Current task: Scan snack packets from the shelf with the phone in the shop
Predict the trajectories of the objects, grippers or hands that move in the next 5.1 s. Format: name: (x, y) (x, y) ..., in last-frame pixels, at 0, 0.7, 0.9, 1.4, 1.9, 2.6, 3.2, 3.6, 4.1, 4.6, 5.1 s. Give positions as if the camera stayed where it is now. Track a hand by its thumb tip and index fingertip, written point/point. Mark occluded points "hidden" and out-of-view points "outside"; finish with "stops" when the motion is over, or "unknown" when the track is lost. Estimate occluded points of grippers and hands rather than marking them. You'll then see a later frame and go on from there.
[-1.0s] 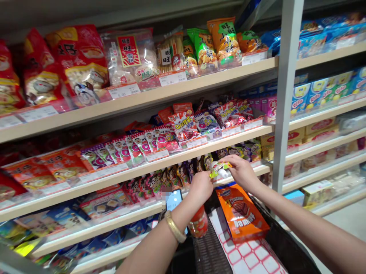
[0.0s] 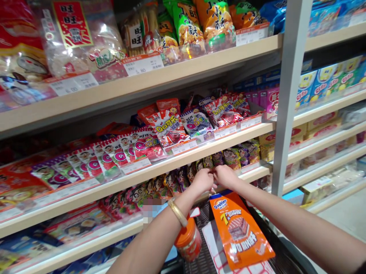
yellow-green spouted jelly pouch: (216, 180) hidden hidden hidden hidden (201, 173) stops
purple spouted jelly pouch: hidden (220, 161) (218, 163) (220, 174) (214, 184) (176, 198) (179, 198) (181, 197) (185, 196) (178, 201) (165, 202)
left hand: (213, 176)/(217, 174) (217, 170)/(217, 163) (215, 167)/(216, 159) (216, 169)/(216, 161) (206, 174)/(210, 174) (167, 209)/(170, 198) (174, 217)/(174, 201) (176, 219)/(171, 210) (175, 218)/(175, 213) (164, 220)/(172, 206) (156, 221)/(170, 211)
right hand: (214, 173)/(214, 176) (221, 163)/(217, 156) (220, 163)/(216, 156) (228, 177)/(220, 168) (227, 195)/(218, 175) (172, 219)/(174, 203) (175, 221)/(178, 204) (177, 220)/(183, 205) (180, 218)/(192, 204) (172, 237)/(181, 216) (171, 249)/(163, 226)

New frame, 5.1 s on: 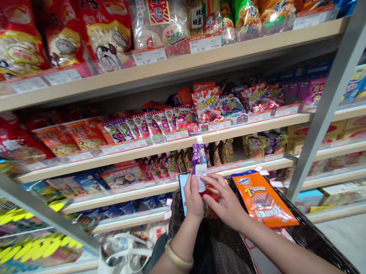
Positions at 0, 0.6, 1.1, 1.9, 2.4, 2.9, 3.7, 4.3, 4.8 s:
purple spouted jelly pouch: (200, 164) (196, 165) (197, 165) (199, 165) (216, 167) (216, 176) (215, 178) (221, 162) (240, 148)
left hand: (194, 175)/(200, 174) (187, 173)/(201, 174) (187, 174)/(204, 176) (192, 175)/(204, 173) (210, 180)/(200, 164) (216, 184)/(209, 175) (217, 183)/(209, 174) (221, 169)/(222, 162) (236, 151)/(238, 157)
right hand: (205, 196)/(199, 179) (204, 199)/(197, 182) (205, 199)/(199, 180) (207, 192)/(205, 171) (213, 179)/(207, 169) (221, 180)/(224, 162) (222, 181)/(220, 167) (232, 156)/(224, 160) (245, 143)/(240, 148)

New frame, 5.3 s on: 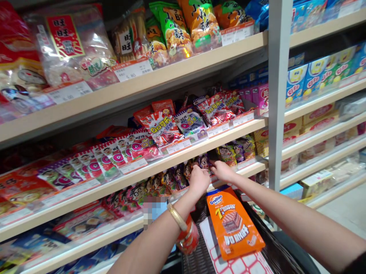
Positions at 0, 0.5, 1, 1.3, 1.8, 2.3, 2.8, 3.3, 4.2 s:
purple spouted jelly pouch: (206, 167) (206, 160) hidden hidden hidden (203, 169) stops
yellow-green spouted jelly pouch: (226, 155) (226, 155) (227, 160) (227, 166) (184, 193) (163, 198) (171, 195) (170, 195) (173, 192)
left hand: (209, 169)/(206, 166) (212, 170)/(216, 161) (222, 162)/(221, 158) (220, 162)/(226, 157) (175, 174)/(173, 174) (150, 200)/(155, 193) (170, 217)/(169, 196) (172, 219)/(167, 197) (171, 216)/(165, 199)
right hand: (206, 169)/(207, 164) (225, 158)/(220, 158) (231, 155)/(229, 157) (236, 161)/(231, 163) (187, 206)/(189, 190) (159, 219)/(166, 210) (170, 216)/(172, 207) (169, 223)/(171, 206) (175, 218)/(177, 200)

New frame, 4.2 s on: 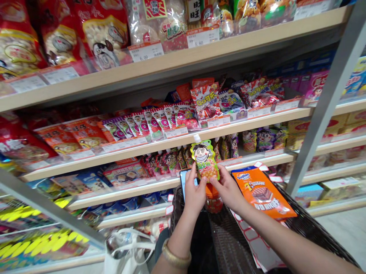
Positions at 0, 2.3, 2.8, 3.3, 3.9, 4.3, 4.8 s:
yellow-green spouted jelly pouch: (205, 160) (193, 164) (192, 165) (192, 165) (199, 165) (209, 163) (209, 168)
right hand: (209, 177)/(209, 166) (206, 193)/(197, 176) (207, 192)/(198, 174) (207, 191)/(199, 173) (205, 187)/(202, 169) (208, 181)/(203, 168) (212, 180)/(206, 171)

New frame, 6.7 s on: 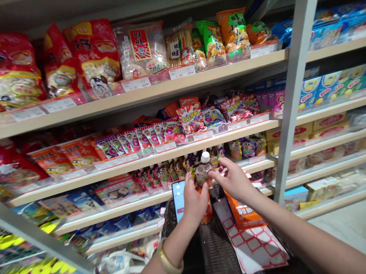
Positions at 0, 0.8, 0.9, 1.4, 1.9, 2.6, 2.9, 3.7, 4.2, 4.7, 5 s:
yellow-green spouted jelly pouch: (204, 170) (230, 157) (228, 157) (233, 162) (233, 159) hidden hidden hidden (221, 156) stops
yellow-green spouted jelly pouch: (235, 150) (235, 150) (235, 150) (235, 150) (235, 150) (235, 150) (242, 158) (208, 172) (192, 174) (195, 174) (196, 174)
left hand: (205, 181)/(202, 173) (230, 159)/(233, 166) (229, 159)/(231, 166) (232, 160)/(236, 165) (234, 158)/(236, 160) unknown
right hand: (210, 172)/(210, 170) (236, 151)/(231, 151) (233, 151)/(229, 151) (234, 159)/(232, 159) (231, 157)/(231, 156) (242, 147)/(238, 147) (249, 153)/(245, 154) (216, 155)/(217, 155) (197, 182)/(194, 175) (197, 187)/(196, 178) (197, 187)/(197, 178)

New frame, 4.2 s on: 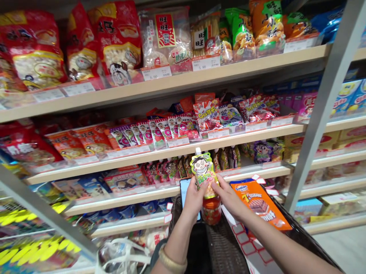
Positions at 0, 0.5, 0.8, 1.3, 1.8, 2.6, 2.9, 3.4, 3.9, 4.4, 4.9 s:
left hand: (210, 180)/(205, 173) (218, 194)/(208, 178) (217, 192)/(208, 178) (216, 193)/(207, 177) (216, 193)/(208, 177) (214, 189)/(207, 174) (209, 185)/(203, 174) (207, 182)/(202, 178) (210, 184)/(204, 174) (198, 182)/(204, 179) (194, 182)/(199, 180)
right hand: (210, 181)/(205, 173) (210, 186)/(207, 177) (209, 186)/(208, 176) (209, 186)/(209, 179) (209, 186)/(209, 178) (209, 186)/(209, 178) (209, 186)/(211, 177) (210, 188)/(214, 175) (208, 191)/(204, 179) (208, 195)/(203, 185) (207, 199)/(202, 184)

